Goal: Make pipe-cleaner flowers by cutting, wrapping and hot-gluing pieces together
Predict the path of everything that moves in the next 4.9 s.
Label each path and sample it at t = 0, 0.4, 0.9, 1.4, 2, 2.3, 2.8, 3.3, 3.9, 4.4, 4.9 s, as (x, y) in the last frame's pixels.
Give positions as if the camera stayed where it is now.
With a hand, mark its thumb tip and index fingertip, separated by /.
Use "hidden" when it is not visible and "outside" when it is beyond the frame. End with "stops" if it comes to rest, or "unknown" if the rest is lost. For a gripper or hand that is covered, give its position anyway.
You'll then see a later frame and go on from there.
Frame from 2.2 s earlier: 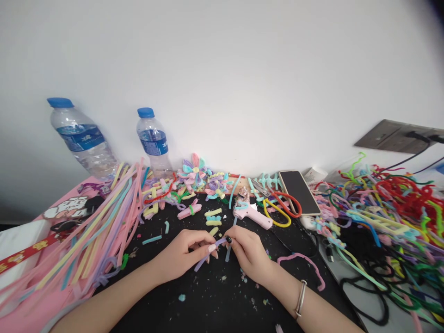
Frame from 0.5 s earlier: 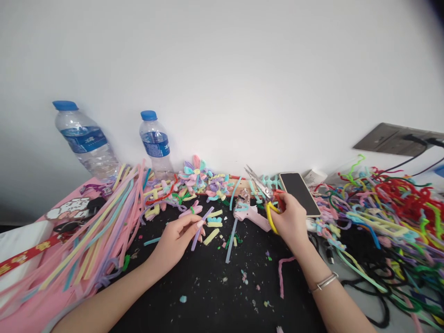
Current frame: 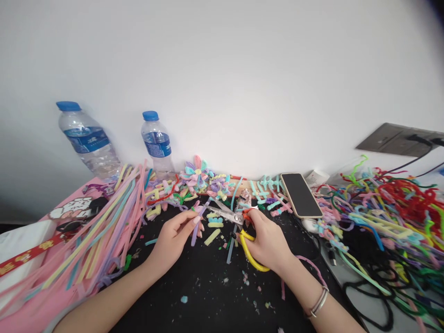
scissors with yellow and red handles: (239, 222) (235, 232) (234, 236) stops
left hand: (199, 218)/(201, 224) (196, 219)/(200, 228) (196, 223)/(203, 229) (196, 224)/(202, 231) (196, 225)/(203, 230) (196, 224)/(202, 231) (197, 225)/(202, 233) (198, 225)/(202, 234) (198, 224)/(201, 234) (200, 225)/(202, 235) (200, 222)/(203, 231)
right hand: (242, 232)/(246, 225) (234, 242)/(241, 236) (232, 245)/(241, 240) (233, 246)/(241, 241) (232, 246)/(241, 241) (232, 247)/(241, 242) (233, 247)/(242, 242) (232, 247)/(242, 243) (234, 246)/(244, 244) (243, 248)/(247, 246) (240, 242)/(247, 245)

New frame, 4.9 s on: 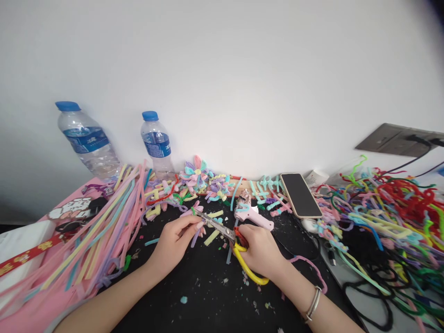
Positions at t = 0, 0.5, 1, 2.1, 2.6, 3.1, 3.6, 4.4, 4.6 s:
short purple pipe cleaner: (198, 230) (199, 233) (199, 236) hidden (219, 239) (217, 237) (214, 243) stops
scissors with yellow and red handles: (234, 237) (265, 196) (267, 200) (272, 201) stops
left hand: (200, 223)/(203, 231) (202, 219)/(205, 223) (202, 220)/(203, 225) (212, 253)/(218, 261) (210, 240)/(217, 243) (206, 234)/(213, 236) (211, 241)/(216, 244) (209, 241)/(217, 244) (209, 239)/(214, 239)
right hand: (239, 242)/(247, 245) (268, 207)/(268, 197) (276, 207)/(273, 195) (224, 253)/(226, 264) (239, 239)/(236, 251) (239, 238)/(232, 243) (229, 242)/(224, 248) (224, 246)/(220, 248) (225, 243)/(221, 246)

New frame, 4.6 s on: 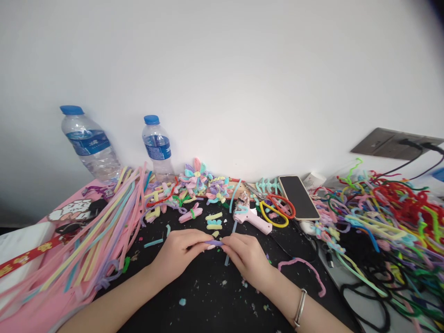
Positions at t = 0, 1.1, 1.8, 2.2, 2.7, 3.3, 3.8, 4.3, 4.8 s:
short purple pipe cleaner: (215, 243) (224, 224) (223, 224) (217, 232) (203, 228) (201, 233) (201, 236) (201, 236) (204, 243)
left hand: (208, 240)/(213, 241) (206, 237)/(211, 240) (209, 233)/(214, 234) (213, 234)/(217, 233) (202, 218)/(203, 225) (206, 221)/(204, 230) (207, 222)/(206, 233) (206, 223)/(205, 232) (211, 231)/(213, 234)
right hand: (224, 244)/(220, 247) (235, 230)/(225, 226) (233, 231)/(223, 227) (226, 238)/(217, 235) (229, 232)/(222, 229) (225, 227)/(220, 220) (225, 229)/(221, 228) (230, 227)/(224, 223) (228, 230)/(226, 225)

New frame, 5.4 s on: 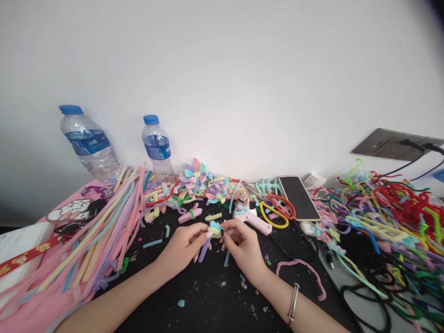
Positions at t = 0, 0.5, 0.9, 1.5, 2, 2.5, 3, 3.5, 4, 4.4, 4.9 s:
short purple pipe cleaner: (205, 249) (208, 253) (205, 251) (203, 254) (201, 239) (199, 226) (202, 230) (199, 228) (203, 231) stops
pink hot glue gun: (247, 215) (247, 215) (247, 215) (247, 215) (247, 215) (247, 215) (245, 214) (251, 219) (239, 231) stops
blue and yellow pipe-cleaner flower piece: (216, 229) (217, 229) (216, 230) (215, 231) (215, 237) (206, 250) stops
left hand: (212, 232)/(212, 240) (213, 236)/(215, 242) (213, 239)/(216, 244) (214, 237)/(215, 245) (208, 240)/(216, 242) (200, 223)/(202, 221) (203, 225)/(205, 224) (203, 225)/(203, 228) (205, 229)/(205, 231) stops
right hand: (225, 235)/(222, 230) (221, 234)/(223, 229) (221, 234)/(224, 230) (221, 235)/(222, 232) (224, 239)/(220, 238) (216, 247)/(212, 246) (252, 223)/(252, 210) (243, 226)/(244, 230) (233, 238)/(238, 244) stops

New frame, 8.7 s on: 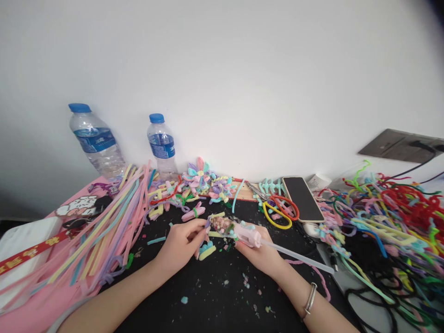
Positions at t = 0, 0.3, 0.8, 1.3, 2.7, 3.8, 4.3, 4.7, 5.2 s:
short purple pipe cleaner: (207, 228) (207, 228) (206, 226) (206, 228) (206, 226) (201, 220) (201, 219) (206, 227) (214, 243)
pink hot glue gun: (241, 232) (241, 232) (242, 230) (241, 232) (241, 231) (245, 217) (250, 217) stops
blue and yellow pipe-cleaner flower piece: (207, 250) (207, 250) (207, 250) (207, 250) (207, 250) (207, 250) (206, 251) (225, 228) (224, 229)
left hand: (207, 229)/(209, 231) (206, 229)/(209, 231) (206, 228)/(208, 229) (206, 229)/(209, 230) (205, 229)/(208, 229) (204, 221)/(204, 223) (204, 220)/(204, 221) (208, 227)/(210, 228) (219, 240)/(221, 244)
right hand: (236, 237)/(241, 245) (236, 237)/(242, 246) (237, 236)/(244, 246) (236, 237)/(242, 246) (237, 238)/(242, 244) (251, 223)/(252, 211) (213, 255)/(209, 245) (230, 234)/(231, 234) (229, 233)/(230, 230)

